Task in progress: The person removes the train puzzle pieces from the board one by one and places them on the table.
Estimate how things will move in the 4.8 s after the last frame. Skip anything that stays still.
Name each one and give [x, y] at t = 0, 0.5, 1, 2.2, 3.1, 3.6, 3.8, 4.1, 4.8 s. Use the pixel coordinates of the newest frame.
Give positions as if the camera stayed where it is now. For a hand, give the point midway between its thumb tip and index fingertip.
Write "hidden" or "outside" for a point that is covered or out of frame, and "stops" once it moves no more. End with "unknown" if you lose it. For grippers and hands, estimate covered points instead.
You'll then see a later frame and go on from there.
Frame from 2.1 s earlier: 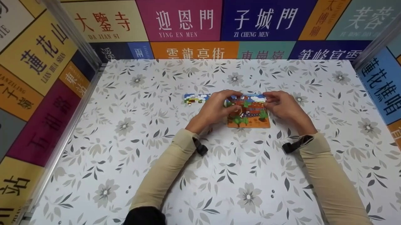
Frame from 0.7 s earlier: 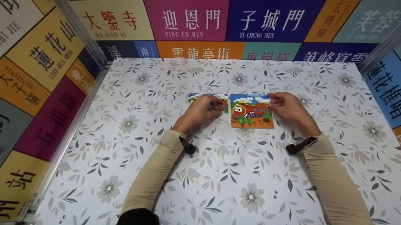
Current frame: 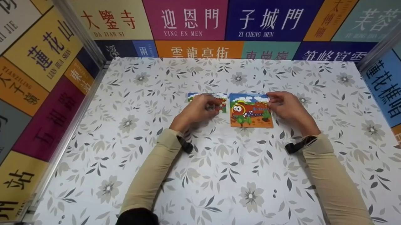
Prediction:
red train body center puzzle piece: [251, 110] [251, 110] [251, 110] [251, 110] [250, 110] [250, 109] [250, 108] [249, 107] [245, 103]
left hand: [223, 106] [223, 105] [227, 103] [253, 109] [254, 105] [254, 103] [254, 104] [254, 104] [251, 99]

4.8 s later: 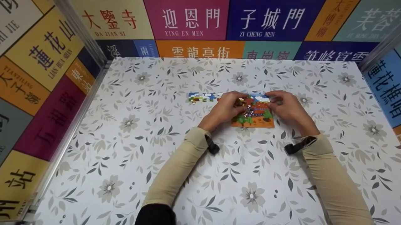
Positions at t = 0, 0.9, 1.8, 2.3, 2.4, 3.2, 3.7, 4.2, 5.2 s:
red train body center puzzle piece: [246, 103] [228, 92] [213, 98] [210, 106] [209, 107] [207, 108] stops
left hand: [252, 99] [232, 90] [215, 96] [212, 103] [212, 105] [210, 108] [213, 104] [228, 105] [244, 106]

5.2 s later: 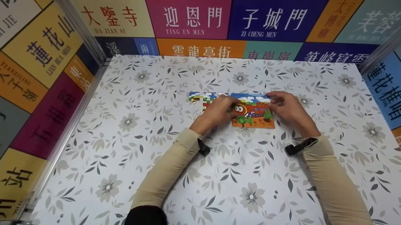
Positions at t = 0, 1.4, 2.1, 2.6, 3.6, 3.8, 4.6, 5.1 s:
train face puzzle piece with eyes: [239, 109] [239, 108] [239, 108] [239, 107] [227, 95] [223, 95] [207, 97] [197, 99]
left hand: [244, 106] [243, 107] [245, 107] [245, 104] [230, 95] [225, 94] [209, 97] [200, 99]

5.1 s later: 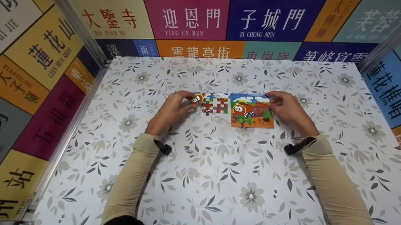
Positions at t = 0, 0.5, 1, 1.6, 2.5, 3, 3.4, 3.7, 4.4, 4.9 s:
train face puzzle piece with eyes: [196, 99] [195, 105] [194, 108] stops
left hand: [199, 99] [198, 105] [196, 108] [196, 107] [232, 116] [254, 121] [265, 124] [267, 121] [269, 117] [269, 114]

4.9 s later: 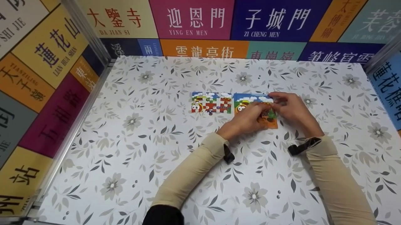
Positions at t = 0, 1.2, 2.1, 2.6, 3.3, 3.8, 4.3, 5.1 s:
orange corner puzzle piece with cactus: [270, 119] [269, 118] [261, 113] [253, 109] [240, 110] [230, 114] [226, 117] [227, 120]
left hand: [273, 114] [273, 113] [265, 110] [257, 107] [243, 106] [234, 109] [230, 114] [229, 118]

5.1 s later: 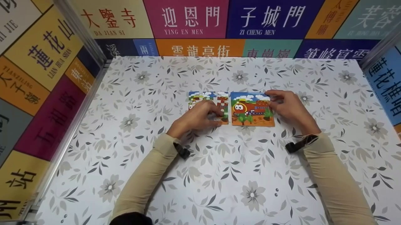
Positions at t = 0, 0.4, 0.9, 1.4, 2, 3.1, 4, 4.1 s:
left hand: [226, 117] [227, 116] [238, 115] [256, 116] [256, 117] [258, 114] [255, 112] [255, 112]

